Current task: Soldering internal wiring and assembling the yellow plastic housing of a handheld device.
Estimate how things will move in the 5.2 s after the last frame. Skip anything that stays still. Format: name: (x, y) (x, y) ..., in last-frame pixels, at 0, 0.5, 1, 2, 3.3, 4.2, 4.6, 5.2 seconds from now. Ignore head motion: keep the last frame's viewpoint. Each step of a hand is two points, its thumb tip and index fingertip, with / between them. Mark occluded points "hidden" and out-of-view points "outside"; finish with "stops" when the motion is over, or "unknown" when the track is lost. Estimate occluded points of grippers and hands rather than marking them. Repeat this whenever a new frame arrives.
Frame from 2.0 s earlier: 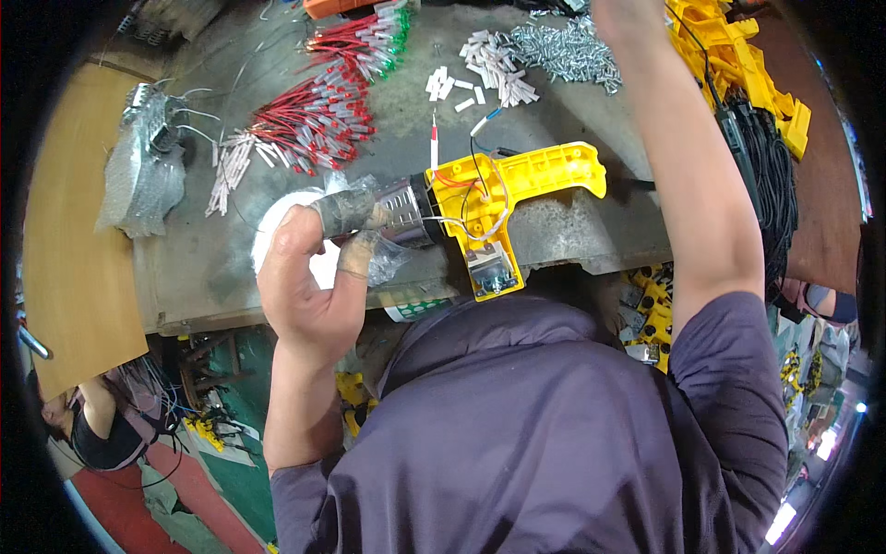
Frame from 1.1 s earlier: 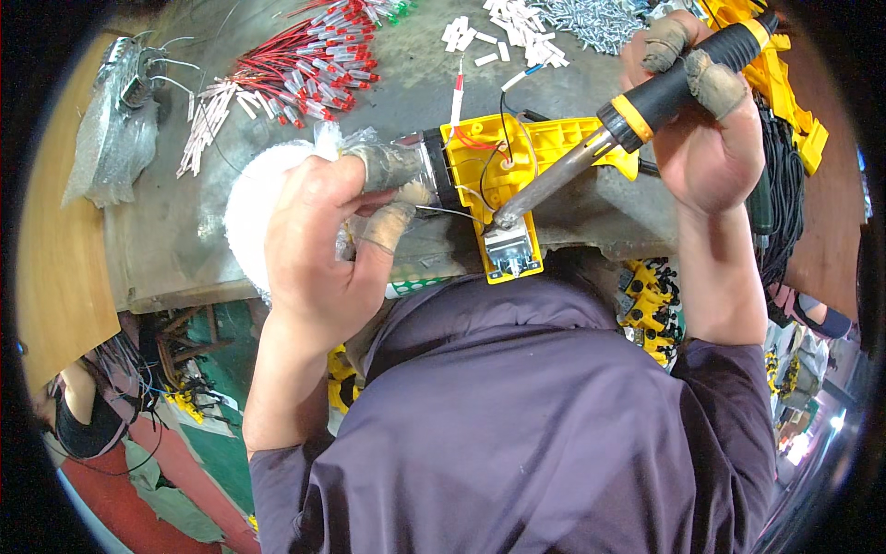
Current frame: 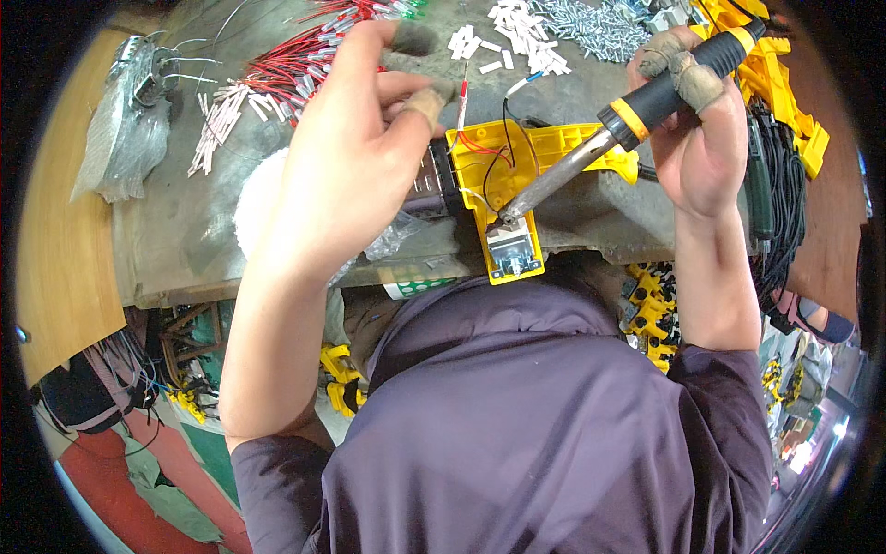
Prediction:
black and yellow soldering iron: (627, 120) (634, 121) (642, 136) (649, 166) (663, 34) (653, 39) stops
left hand: (412, 102)/(398, 40) (461, 204)/(472, 113) (445, 225)/(481, 160) (457, 226)/(484, 192) (473, 234)/(465, 218) (465, 239)/(476, 206) (467, 234)/(472, 202) (466, 223)/(477, 190)
right hand: (701, 78)/(661, 45) (653, 60)/(640, 40) (712, 105)/(674, 71) (717, 143)/(684, 126) (721, 96)/(678, 39) (731, 93)/(677, 59) (732, 93)/(677, 53) (730, 92)/(687, 54)

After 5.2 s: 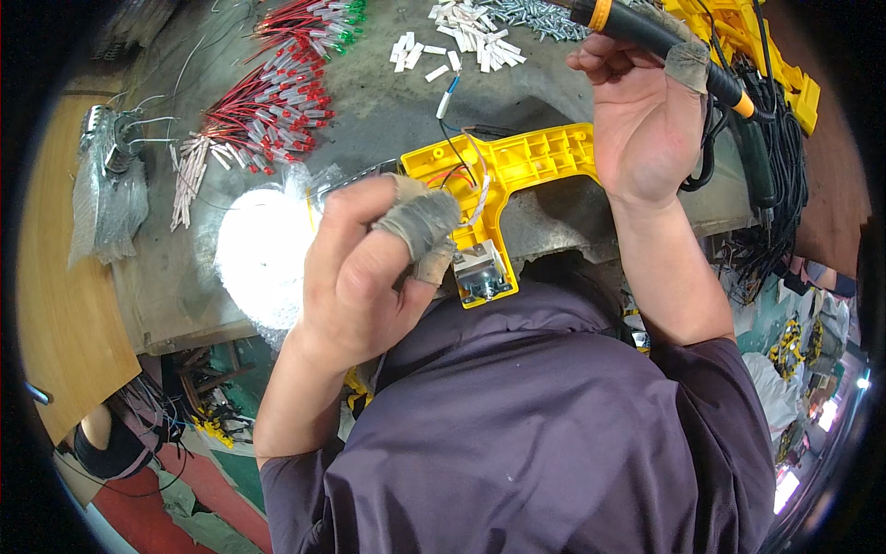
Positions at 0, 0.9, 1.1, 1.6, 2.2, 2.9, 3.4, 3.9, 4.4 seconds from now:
black and yellow soldering iron: (601, 12) (629, 17) (708, 45) (703, 205) (657, 177) (648, 173) (642, 171) (651, 184) (660, 200)
thin solder wire: hidden (304, 190) (298, 197) (343, 213) (412, 239) hidden hidden hidden hidden
blue wire with white sleeve: (444, 104) (444, 104) (444, 104) (444, 104) (444, 104) (444, 104) (454, 126) (450, 220) (456, 216)
left hand: (431, 245)/(430, 215) (313, 212)/(273, 157) (266, 223)/(244, 184) (308, 248)/(288, 230) (358, 242)/(312, 205) (357, 228)/(355, 198) (432, 117)/(401, 47) (435, 237)/(444, 132) (446, 239)/(463, 149)
right hand: (704, 56)/(647, 20) (723, 80)/(659, 22) (787, 121)/(725, 44) (788, 202)/(741, 151) (736, 171)/(688, 127) (725, 162)/(680, 117) (714, 153)/(682, 116) (731, 178)/(688, 123) (742, 203)/(704, 153)

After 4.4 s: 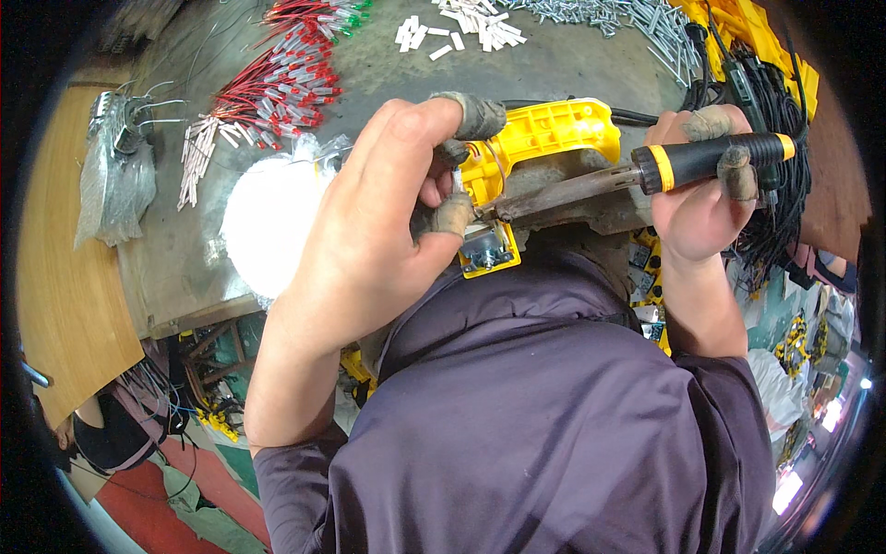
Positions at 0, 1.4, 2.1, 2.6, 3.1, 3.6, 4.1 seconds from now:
black and yellow soldering iron: (660, 168) (688, 205) (674, 225) (687, 212) (669, 214) (706, 205) (679, 212)
left hand: (449, 207)/(464, 113) (449, 205)/(469, 141) (445, 218)/(466, 142) (447, 212)/(466, 141) (450, 203)/(466, 144) stops
right hand: (741, 167)/(700, 120) (752, 222)/(733, 161) (764, 268)/(737, 184) (759, 277)/(750, 190) (760, 251)/(730, 169) (787, 269)/(758, 180) (768, 266)/(743, 184)

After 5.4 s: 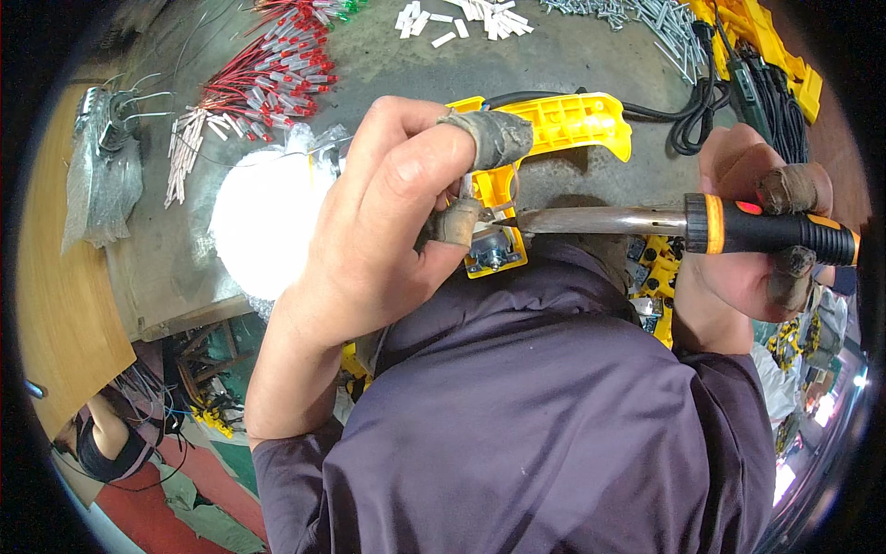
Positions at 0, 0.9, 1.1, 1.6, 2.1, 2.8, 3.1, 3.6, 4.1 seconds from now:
yellow-handled device with round heating plate: (490, 176) (490, 176) (490, 176) (490, 176) (490, 176) (490, 176) (490, 176) (490, 176) (504, 128)
left hand: (454, 197)/(480, 135) (457, 194)/(483, 140) (458, 189)/(485, 133) (447, 226)/(471, 162) (446, 212)/(477, 137) (443, 210)/(473, 144) (445, 211)/(486, 148) (432, 209)/(488, 155) (440, 204)/(471, 139)
right hand: (794, 277)/(781, 199) (786, 302)/(763, 211) (780, 262)/(790, 192) unknown

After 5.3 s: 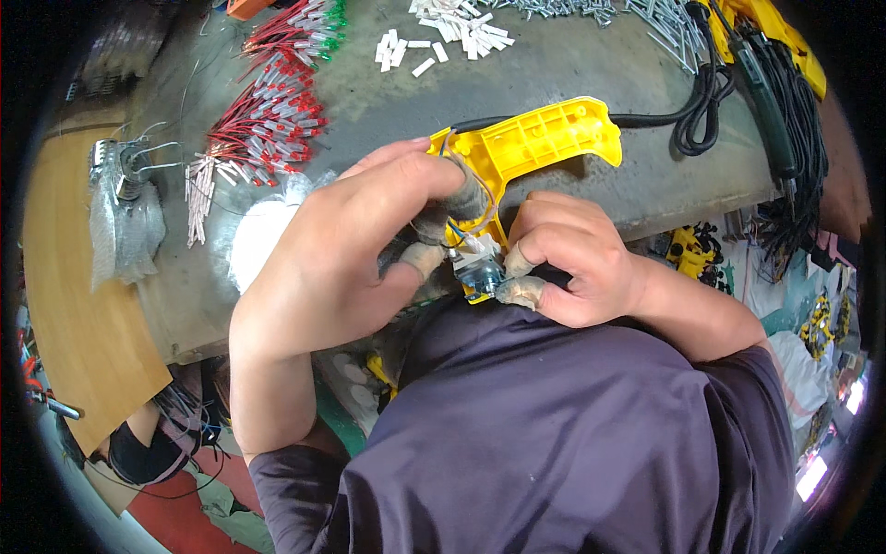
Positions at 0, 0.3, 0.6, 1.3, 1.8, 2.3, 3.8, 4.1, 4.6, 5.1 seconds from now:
yellow-handled device with round heating plate: (479, 161) (474, 156) (469, 161) (444, 170) (453, 177) (449, 175) (451, 171) (441, 168) (442, 168) (425, 184)
metal thermostat switch: (479, 269) (478, 263) (478, 264) (478, 261) (484, 256) (484, 256) (484, 256) (484, 256) (481, 246) (479, 165)
black power cord: (700, 111) (700, 111) (700, 111) (700, 111) (700, 111) (700, 111) (523, 8) outside outside outside
left hand: (416, 250)/(450, 193) (422, 243)/(447, 173) (419, 240)/(446, 189) (296, 218)/(277, 157) (306, 203)/(283, 164) (408, 256)/(381, 228) (391, 245)/(334, 171) (388, 246)/(325, 161) (379, 233)/(313, 152) (466, 231)/(398, 189)
right hand: (531, 286)/(525, 262) (530, 285)/(525, 257) (529, 281)/(524, 252) (532, 277)/(525, 250) (525, 209)/(529, 179) (528, 183)/(516, 159) outside outside (515, 253)/(489, 228) (477, 175)/(477, 155)

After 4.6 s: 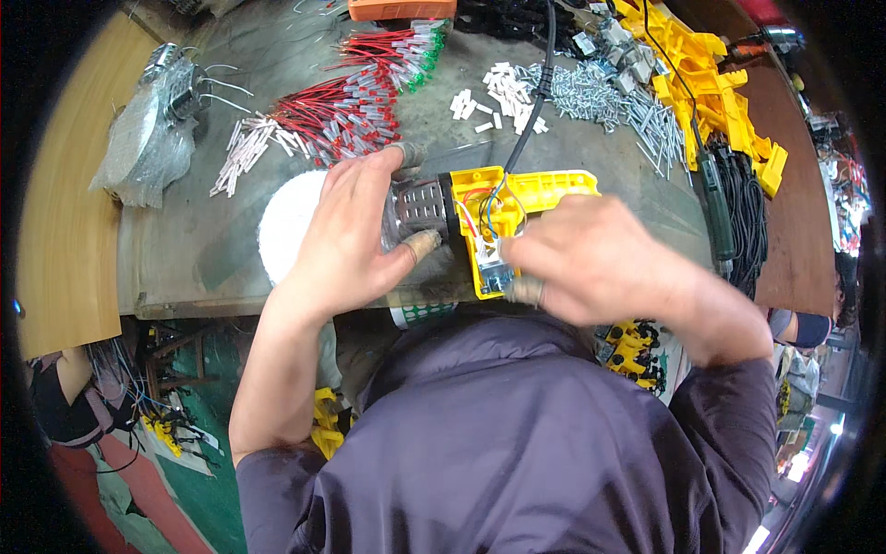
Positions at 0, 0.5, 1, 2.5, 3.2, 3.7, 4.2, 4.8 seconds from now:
yellow-handled device with round heating plate: (486, 202) (482, 206) (492, 203) (488, 201) (544, 221) stops
metal thermostat switch: (494, 270) (508, 209) (504, 182) (519, 255) (519, 255) (489, 279) (494, 277) (504, 290)
black power cord: (545, 80) (545, 80) (545, 80) (550, 81) (659, 201) (672, 190) stops
left hand: (415, 240)/(398, 153) (494, 252)/(474, 200) (486, 202)/(498, 148) (440, 247)/(436, 159) (528, 309)/(565, 267) (511, 307)/(545, 272) (504, 305)/(538, 277) (504, 315)/(525, 290)
right hand: (532, 271)/(521, 247) (529, 207)/(527, 196) (550, 192)/(555, 179) outside (655, 129)/(657, 106) (541, 223)/(532, 185) (560, 220)/(564, 192) (542, 244)/(544, 228)

